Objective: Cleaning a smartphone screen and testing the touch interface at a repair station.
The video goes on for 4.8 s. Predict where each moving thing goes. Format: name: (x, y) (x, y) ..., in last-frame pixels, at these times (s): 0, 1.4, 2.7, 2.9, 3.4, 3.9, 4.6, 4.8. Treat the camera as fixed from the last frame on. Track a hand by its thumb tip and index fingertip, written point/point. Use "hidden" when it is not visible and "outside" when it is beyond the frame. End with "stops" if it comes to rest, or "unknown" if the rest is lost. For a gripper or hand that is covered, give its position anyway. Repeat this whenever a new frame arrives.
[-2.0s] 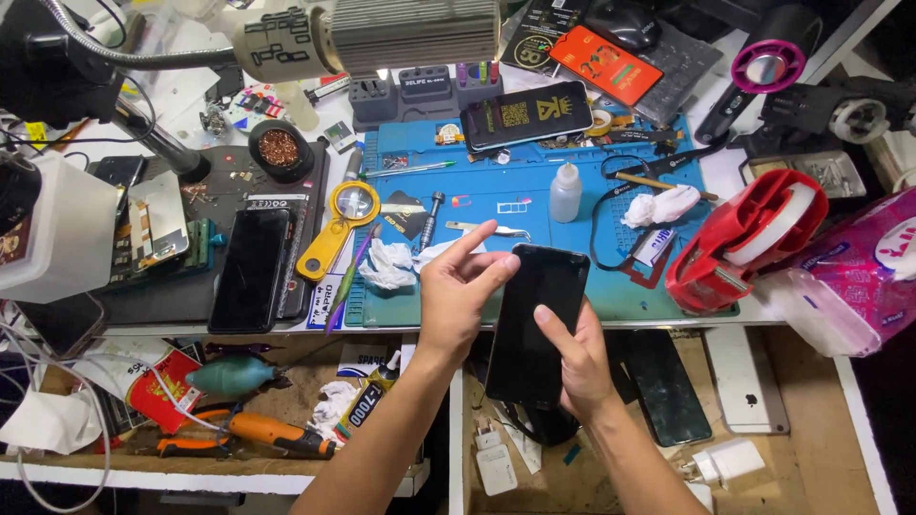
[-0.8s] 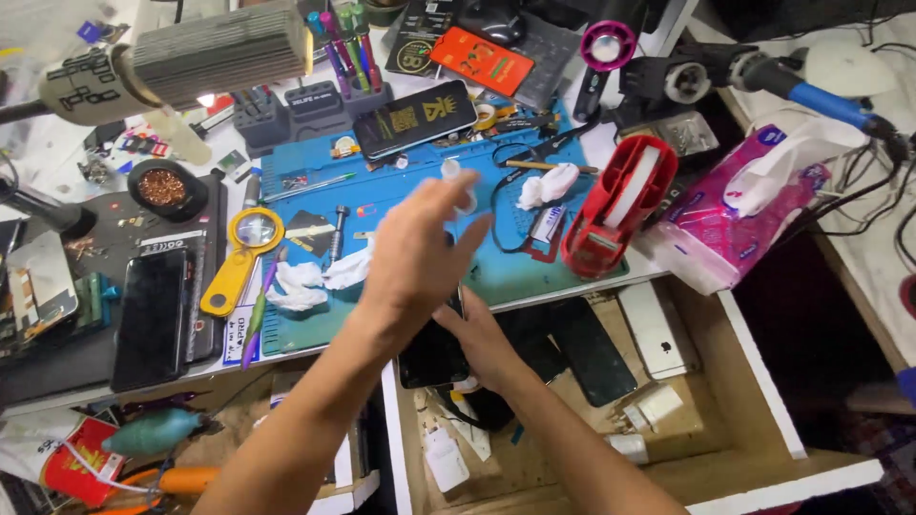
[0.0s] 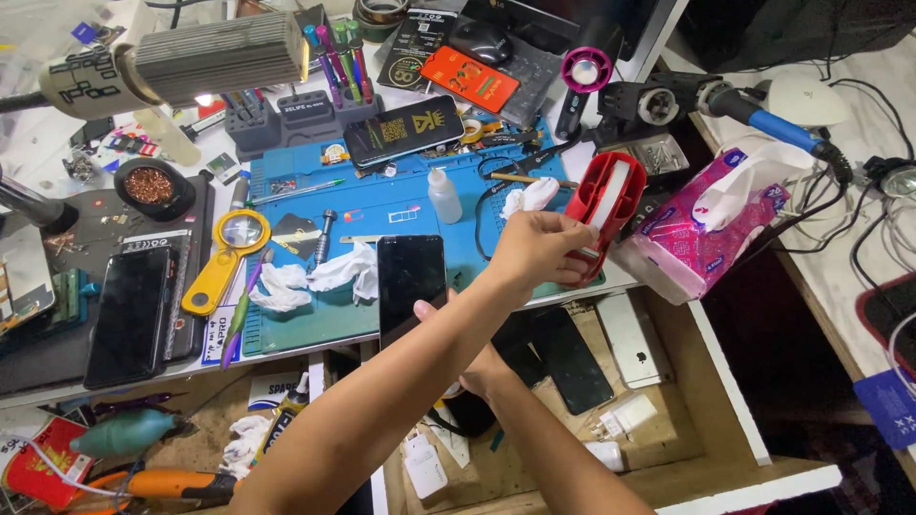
black smartphone: (412, 290) (401, 315) (427, 301) (429, 301) (426, 297) (418, 301) (413, 304) (410, 305)
small piece of clear tape: hidden (359, 321) (382, 309) (385, 309) (377, 310) (382, 310) (383, 317) (386, 317)
left hand: (597, 233)/(592, 242) (350, 322)/(353, 335) (373, 306)/(396, 304) (377, 307)/(390, 303) (367, 304)/(371, 300) (372, 308)/(378, 307) (380, 312)/(378, 310) (383, 312)/(381, 310)
right hand: (435, 308)/(438, 301) (402, 333)/(400, 301) (428, 318)/(429, 278) (430, 316)/(432, 280) (425, 310)/(428, 276) (497, 284)/(431, 260) (488, 286)/(425, 261) (420, 303)/(408, 264)

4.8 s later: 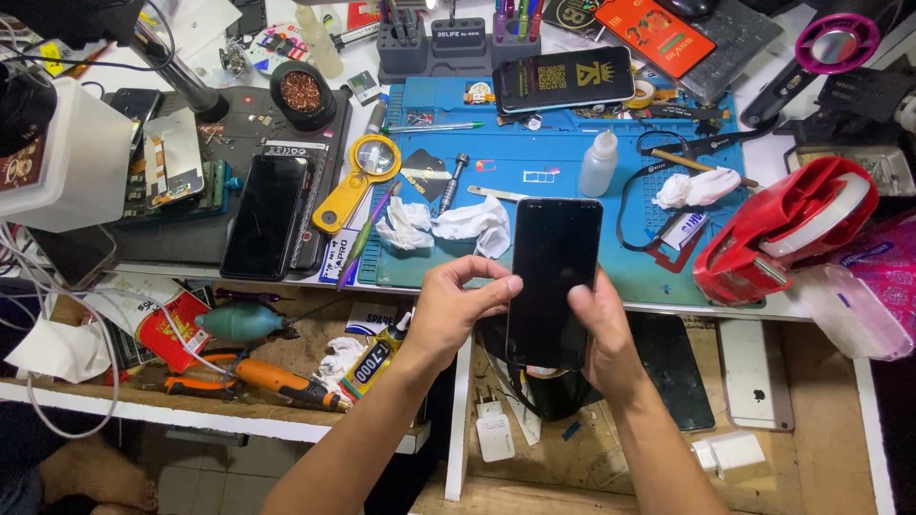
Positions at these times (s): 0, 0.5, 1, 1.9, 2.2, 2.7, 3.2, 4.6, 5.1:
black smartphone: (554, 283) (556, 297) (547, 316) (548, 254) (546, 315) (575, 282) (570, 269) (619, 314) (622, 279)
left hand: (518, 281)/(510, 276) (520, 288)/(521, 289) (534, 310)/(545, 263) (484, 271)/(432, 207) (592, 255)/(550, 109) (812, 261)/(768, 259) (809, 267)/(784, 270) outside/(886, 190) (818, 185)/(780, 160)
right hand: (573, 285)/(558, 237) (565, 296)/(555, 265) (557, 315)/(536, 281) (720, 309)/(593, 235) (546, 327)/(528, 271) (573, 310)/(548, 279) (591, 294)/(555, 267) (657, 271)/(596, 265) (657, 273)/(588, 259)

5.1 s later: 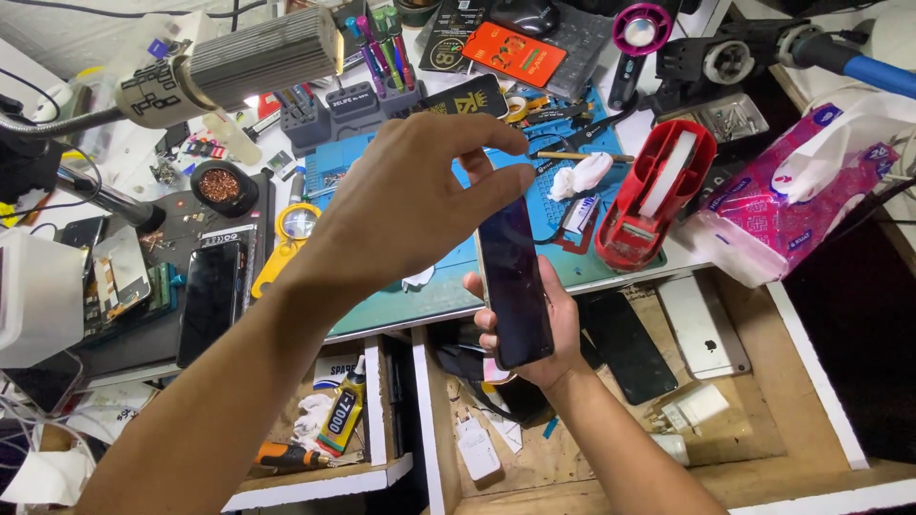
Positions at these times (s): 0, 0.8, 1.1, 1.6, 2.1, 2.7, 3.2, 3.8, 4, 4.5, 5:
black smartphone: (512, 272) (491, 292) (479, 281) (478, 272) (471, 273) (470, 275) (476, 289) (459, 306) (468, 305) (459, 304) (467, 297)
small piece of clear tape: hidden hidden hidden hidden (634, 231) (628, 236) (538, 275) (418, 328) (425, 325) (433, 314) (436, 303)
left hand: (528, 167)/(527, 150) (628, 175)/(615, 178) (648, 215)/(627, 217) (643, 216)/(638, 230) (640, 233)/(632, 241) (625, 240)/(622, 248) (638, 280)/(631, 283) (410, 334)/(406, 336) (425, 329)/(419, 333) (431, 312)/(410, 270) (427, 303)/(437, 297)
right hand: (541, 258)/(478, 263) (523, 265)/(467, 269) (509, 266)/(475, 263) (520, 256)/(482, 252) (569, 251)/(536, 247) (595, 252)/(557, 247) (514, 270)/(458, 270) (500, 273)/(448, 286) (512, 277)/(463, 272) (499, 276)/(445, 279) (464, 319)/(455, 267)

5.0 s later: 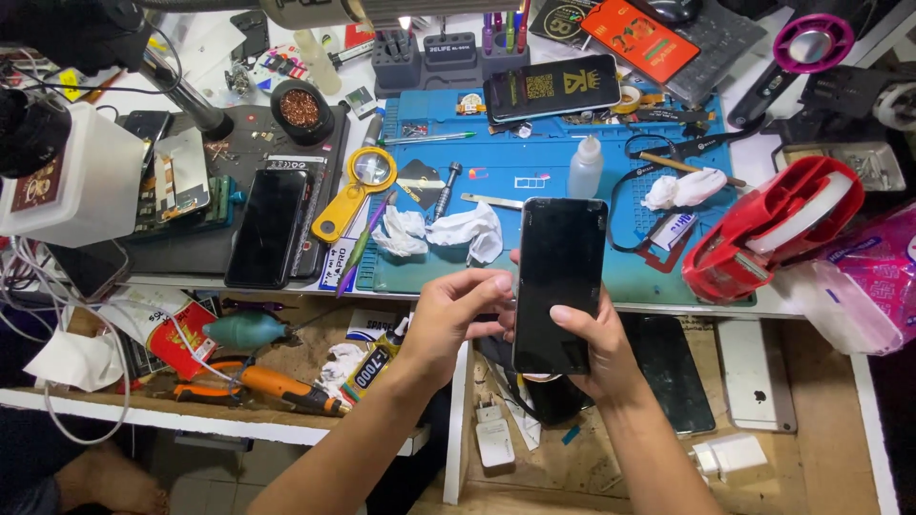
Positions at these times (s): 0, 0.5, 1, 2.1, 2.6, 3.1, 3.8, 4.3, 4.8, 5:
left hand: (509, 281)/(514, 277) (510, 283)/(510, 280) (515, 285)/(507, 282) (518, 276)/(512, 267) (510, 272)/(510, 273) (515, 275)/(511, 275) (494, 268)/(473, 224) (494, 256)/(488, 225) (524, 279)/(525, 281) (521, 284)/(519, 287)
right hand: (552, 309)/(552, 251) (540, 306)/(547, 263) (533, 309)/(544, 269) (545, 302)/(553, 252) (545, 300)/(556, 254) (540, 302)/(548, 257) (539, 301)/(549, 258) (553, 305)/(552, 256) (553, 313)/(545, 253) (557, 317)/(534, 256)

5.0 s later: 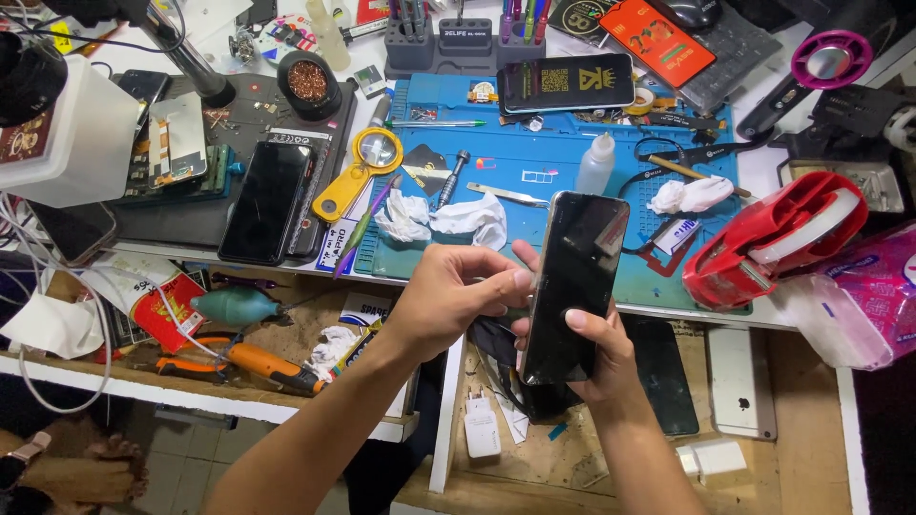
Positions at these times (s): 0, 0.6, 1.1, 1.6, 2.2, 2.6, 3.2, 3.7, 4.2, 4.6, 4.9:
black smartphone: (574, 288) (580, 281) (576, 281) (578, 281) (573, 281) (563, 284) (567, 295) (567, 300) (558, 314) (525, 344) (546, 298)
small piece of clear tape: (532, 282) (534, 269) (537, 273) (538, 274) (540, 281) (534, 292) (536, 288) (536, 291) (534, 302) hidden hidden
left hand: (529, 279)/(526, 282) (525, 265)/(524, 269) (530, 270)/(526, 274) (538, 270)/(528, 272) (537, 286)/(533, 275) (535, 302)/(527, 279) (535, 292)/(538, 292) (536, 292)/(543, 294) (530, 302)/(535, 301) (516, 326)/(537, 256) (499, 276)/(506, 250)
right hand: (567, 314)/(548, 251) (564, 304)/(566, 239) (556, 309)/(570, 249) (555, 305)/(571, 244) (564, 293)/(572, 266) (584, 286)/(567, 256) (548, 285)/(576, 266) (547, 289)/(578, 269) (530, 300)/(558, 280) (519, 320)/(522, 299) (532, 287)/(554, 267)

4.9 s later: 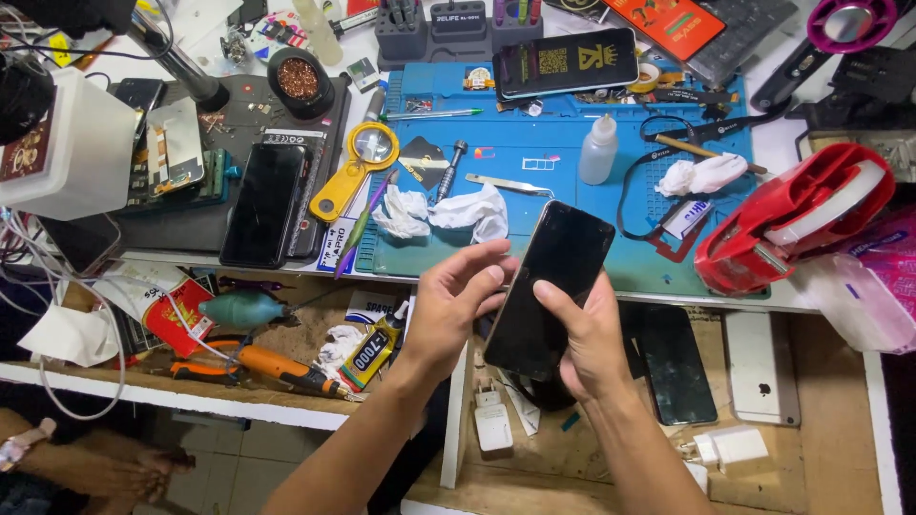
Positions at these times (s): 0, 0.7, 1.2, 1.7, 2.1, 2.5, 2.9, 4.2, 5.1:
black smartphone: (550, 290) (581, 272) (525, 319) (550, 300) (546, 284) (535, 358) (539, 328) (542, 335) (540, 324)
crumpled white tissue: (701, 175) (701, 175) (701, 175) (701, 175) (701, 175) (701, 175) (795, 145) (589, 244) (517, 273)
left hand: (501, 269)/(507, 242) (537, 327)/(497, 239) (533, 249)/(503, 123) (892, 229)/(907, 184) outside (752, 122)/(753, 125) (770, 127)/(771, 148) (579, 249)/(608, 235) (529, 300)/(554, 293)
right hand: (534, 280)/(557, 258) (577, 268)/(602, 235) (608, 305)/(531, 271) (613, 270)/(554, 245) (601, 274)/(541, 249) (605, 278)/(556, 246) (629, 271)/(546, 242) (624, 279)/(519, 274) (638, 288)/(527, 282)

